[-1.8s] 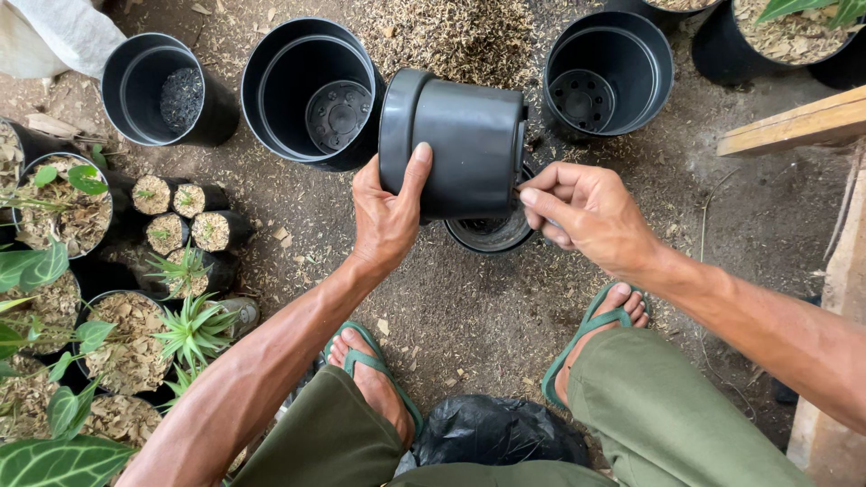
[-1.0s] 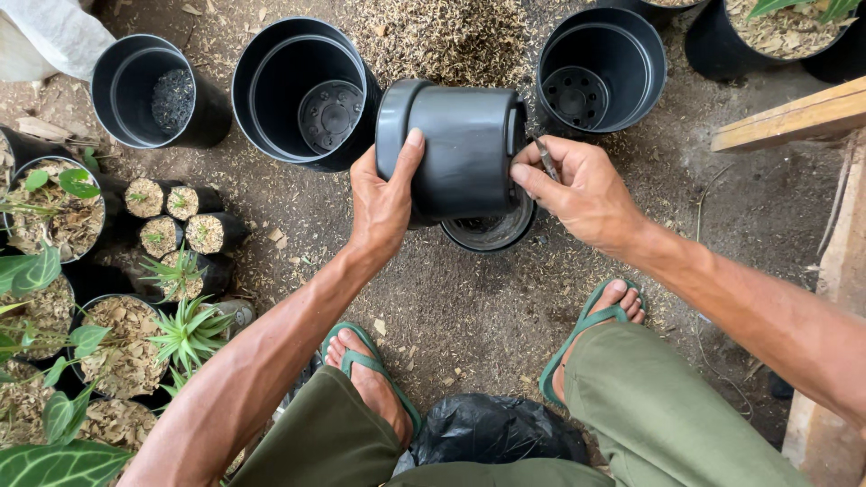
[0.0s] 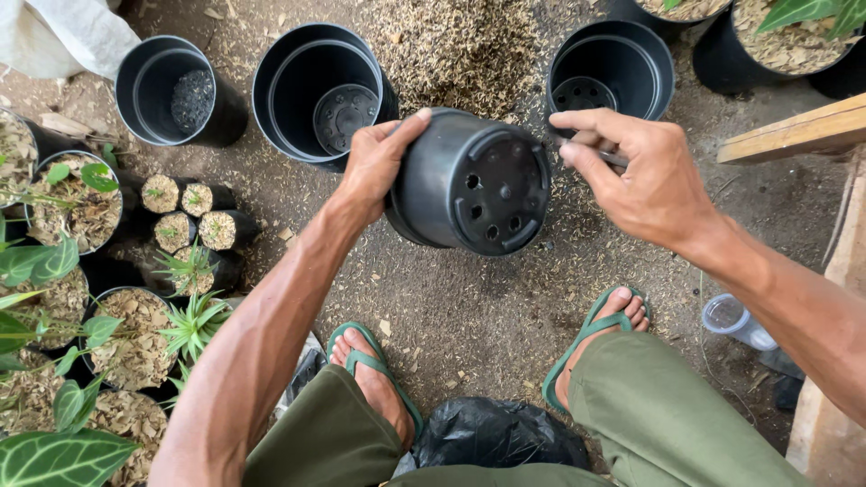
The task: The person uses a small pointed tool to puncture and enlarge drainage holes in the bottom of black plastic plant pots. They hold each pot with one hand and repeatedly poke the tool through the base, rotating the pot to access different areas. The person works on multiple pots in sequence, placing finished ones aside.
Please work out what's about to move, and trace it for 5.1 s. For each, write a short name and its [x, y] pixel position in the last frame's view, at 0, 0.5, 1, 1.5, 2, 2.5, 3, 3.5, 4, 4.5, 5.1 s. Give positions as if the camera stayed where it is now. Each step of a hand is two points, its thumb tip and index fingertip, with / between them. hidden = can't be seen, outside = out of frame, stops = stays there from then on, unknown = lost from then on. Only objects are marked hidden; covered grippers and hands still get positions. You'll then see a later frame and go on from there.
black plastic plant pot: [467, 183] [472, 174] [473, 179] [471, 186] [466, 190] [474, 181] [474, 162] [470, 152] [477, 170] [471, 178] [481, 181]
small pointed metal tool: [606, 156] [599, 151] [599, 145] [600, 150] [596, 158] [584, 171] [559, 169] [559, 202] [564, 173] [600, 159] [618, 160]
left hand: [424, 114]/[433, 133] [430, 98]/[437, 122] [431, 104]/[434, 130] [437, 114]/[438, 135] [437, 122]/[437, 135] [432, 117]/[436, 128] [423, 120]/[428, 128] [427, 125]/[427, 129] [428, 133]/[442, 131] [417, 136]/[466, 139] [408, 142]/[464, 130]
right hand: [570, 152]/[561, 126] [555, 163]/[550, 149] [558, 159]/[547, 148] [552, 170]/[543, 153] [542, 186]/[543, 177] [548, 176]/[540, 166] [540, 172]/[533, 164] [541, 170]/[532, 178] [545, 173]/[543, 174] [544, 169]/[540, 137] [552, 161]/[549, 137]

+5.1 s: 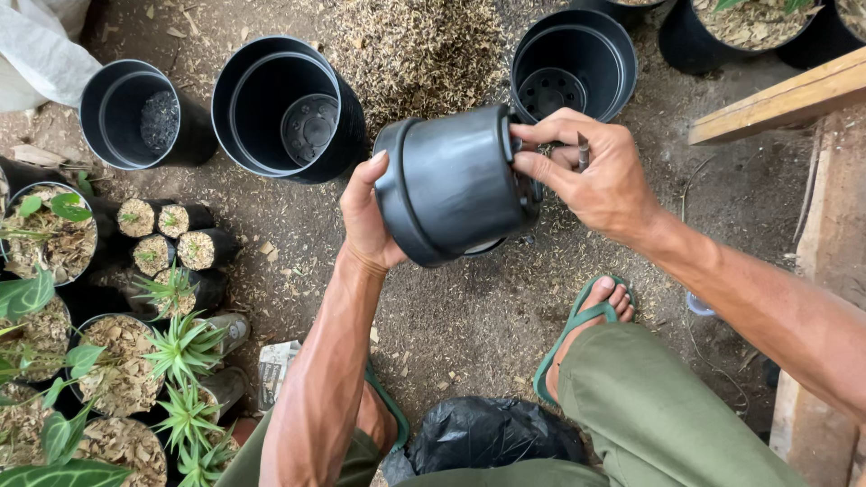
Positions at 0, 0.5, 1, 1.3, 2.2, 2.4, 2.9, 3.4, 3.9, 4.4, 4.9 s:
black plastic plant pot: [453, 185] [463, 199] [440, 161] [395, 135] [461, 182] [462, 181] [456, 185] [448, 191] [456, 199] [463, 199] [470, 194]
small pointed metal tool: [583, 156] [568, 164] [540, 172] [542, 184] [554, 142] [554, 142] [563, 145] [585, 155] [570, 169] [563, 164] [564, 160]
left hand: [378, 153]/[434, 137] [401, 148]/[441, 141] [398, 126]/[408, 128] [326, 104]/[344, 111] [400, 122]/[416, 138] [402, 121]/[417, 135] [403, 126]/[413, 136] [412, 130]/[417, 141] [416, 134]/[424, 142] [410, 132]/[424, 143] [406, 134]/[421, 142]
right hand: [520, 162]/[515, 138] [524, 168]/[532, 166] [512, 180]/[523, 185] [511, 199]/[510, 191] [533, 145]/[536, 137] [537, 146]/[541, 139] [539, 157]/[538, 147] [539, 175]/[540, 166] [540, 183]/[529, 174] [538, 174]/[533, 159] [536, 168]/[533, 154]

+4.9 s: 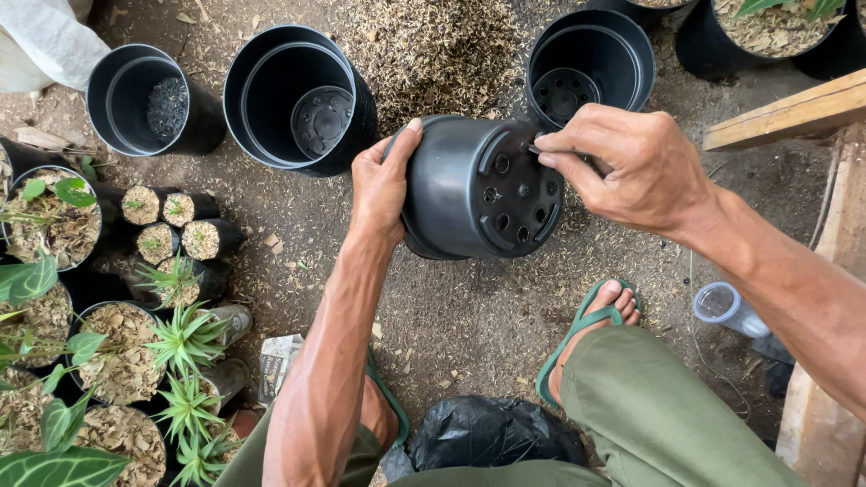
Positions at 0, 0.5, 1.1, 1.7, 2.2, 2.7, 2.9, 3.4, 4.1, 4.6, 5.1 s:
black plastic plant pot: [478, 188] [479, 176] [474, 169] [489, 134] [480, 156] [470, 141] [475, 144] [457, 137] [440, 130] [460, 149] [464, 184]
small pointed metal tool: [578, 156] [584, 150] [574, 154] [571, 142] [589, 164] [591, 165] [588, 154] [584, 167] [570, 168] [601, 156] [581, 154]
left hand: [415, 125]/[430, 134] [412, 127]/[426, 137] [405, 136]/[421, 142] [455, 176]/[447, 145] [467, 186]/[467, 152] [466, 183]/[466, 159] [460, 180]/[460, 153] [465, 189]/[461, 170] [465, 195]/[460, 177] [452, 183]/[460, 160] [429, 196]/[468, 180]
right hand: [548, 163]/[545, 148] [547, 147]/[544, 136] [538, 141]/[535, 132] [552, 137]/[545, 130] [546, 161]/[544, 146] [551, 158]/[548, 148] [557, 156]/[551, 142] [551, 158]/[546, 151] [546, 161]/[542, 165] [546, 162]/[548, 150] [533, 168]/[521, 147]

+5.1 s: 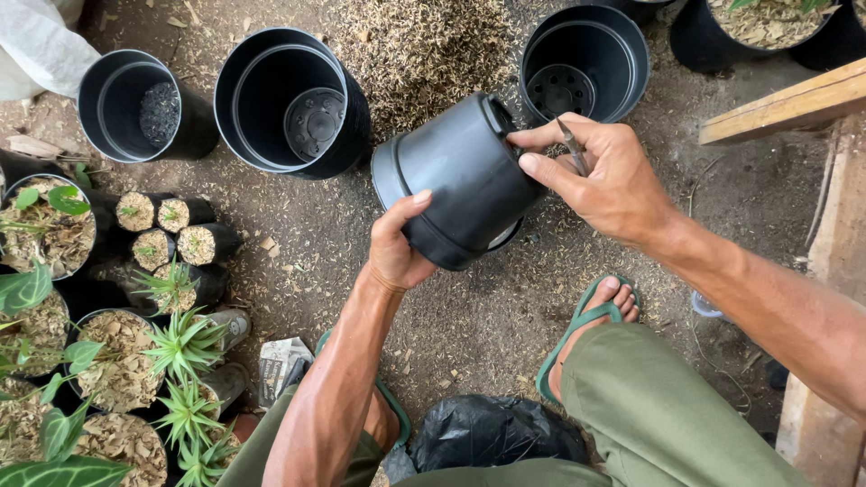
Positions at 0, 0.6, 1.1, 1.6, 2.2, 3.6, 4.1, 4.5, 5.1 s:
black plastic plant pot: [457, 181] [461, 192] [419, 147] [442, 165] [467, 193] [460, 199] [468, 185] [465, 178] [461, 167]
small pointed metal tool: [574, 149] [572, 159] [573, 143] [571, 126] [562, 148] [563, 172] [569, 164] [556, 156] [563, 163]
left hand: [423, 195]/[463, 177] [418, 185]/[458, 176] [370, 121]/[380, 125] [363, 117]/[393, 125] [412, 124]/[427, 144] [417, 135]/[428, 143] [409, 136]/[419, 139] [403, 129]/[416, 133] [397, 137]/[410, 137]
right hand: [526, 164]/[513, 143] [528, 168]/[527, 170] [534, 159]/[536, 159] [555, 121]/[548, 142] [536, 151]/[528, 143] [536, 190]/[523, 178] [537, 169]/[529, 160] [530, 159]/[532, 148] [527, 158]/[525, 150]

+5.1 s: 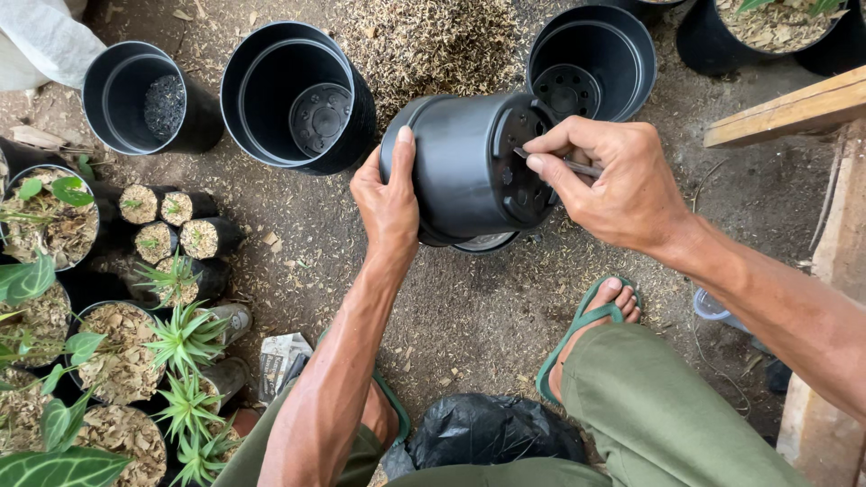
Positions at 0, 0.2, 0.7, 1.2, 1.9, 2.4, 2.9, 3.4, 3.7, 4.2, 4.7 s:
black plastic plant pot: [468, 168] [465, 162] [453, 148] [454, 149] [473, 208] [470, 209] [469, 200] [426, 158] [436, 147] [438, 147] [449, 168]
small pointed metal tool: [571, 165] [561, 168] [548, 167] [566, 183] [577, 153] [577, 157] [568, 128] [608, 148] [557, 195] [537, 159] [540, 162]
left hand: [405, 136]/[418, 137] [404, 143]/[415, 140] [404, 146]/[407, 142] [416, 149]/[419, 144] [386, 167]/[438, 159] [388, 170]/[436, 161] [407, 157]/[439, 147] [370, 99]/[389, 121] [352, 100]/[381, 121] [349, 107]/[380, 112] [366, 119]/[393, 135]
right hand: [536, 160]/[533, 152] [533, 164]/[527, 160] [531, 161]/[522, 163] [540, 148]/[531, 160] [521, 169]/[516, 130] [525, 172]/[520, 146] [521, 139]/[524, 137] [564, 134]/[553, 135] [514, 174]/[511, 171] [524, 173]/[535, 158] [524, 165]/[534, 164]

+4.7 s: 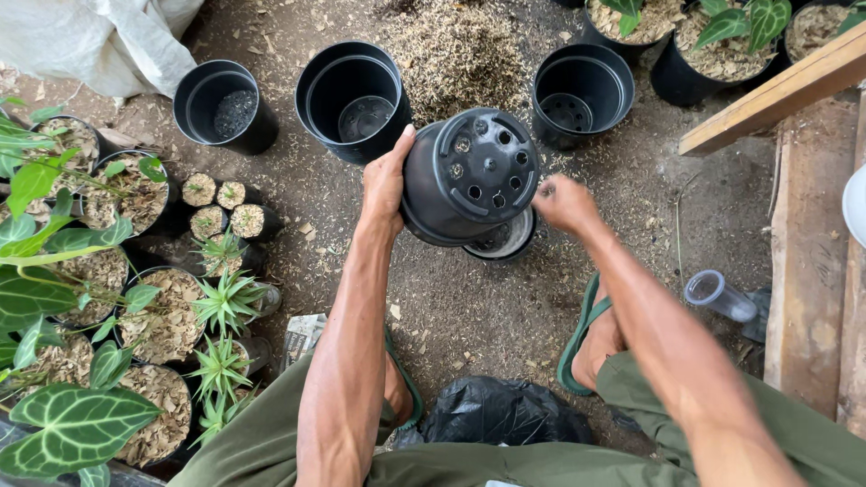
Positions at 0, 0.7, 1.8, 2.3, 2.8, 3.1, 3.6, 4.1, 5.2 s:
black plastic plant pot: [470, 176] [483, 191] [483, 193] [474, 196] [473, 204] [474, 207] [475, 202] [479, 189] [485, 169]
small pointed metal tool: [545, 192] [587, 131] [604, 123] [601, 127] [598, 128] [597, 132] [569, 161] [564, 158] [559, 153]
left hand: [407, 130]/[425, 148] [422, 143]/[436, 159] [427, 140]/[438, 160] [419, 141]/[426, 162] [425, 145]/[430, 163] [429, 148]/[434, 166] [422, 146]/[434, 160] [415, 150]/[431, 159] [440, 169]/[441, 157]
right hand: [531, 193]/[540, 195] [547, 149]/[545, 137] [542, 149]/[541, 139] [543, 154]/[533, 140] [548, 165]/[536, 152] [550, 175]/[545, 166] [538, 179]/[533, 168] [527, 159]/[524, 148] [537, 157]/[532, 152]

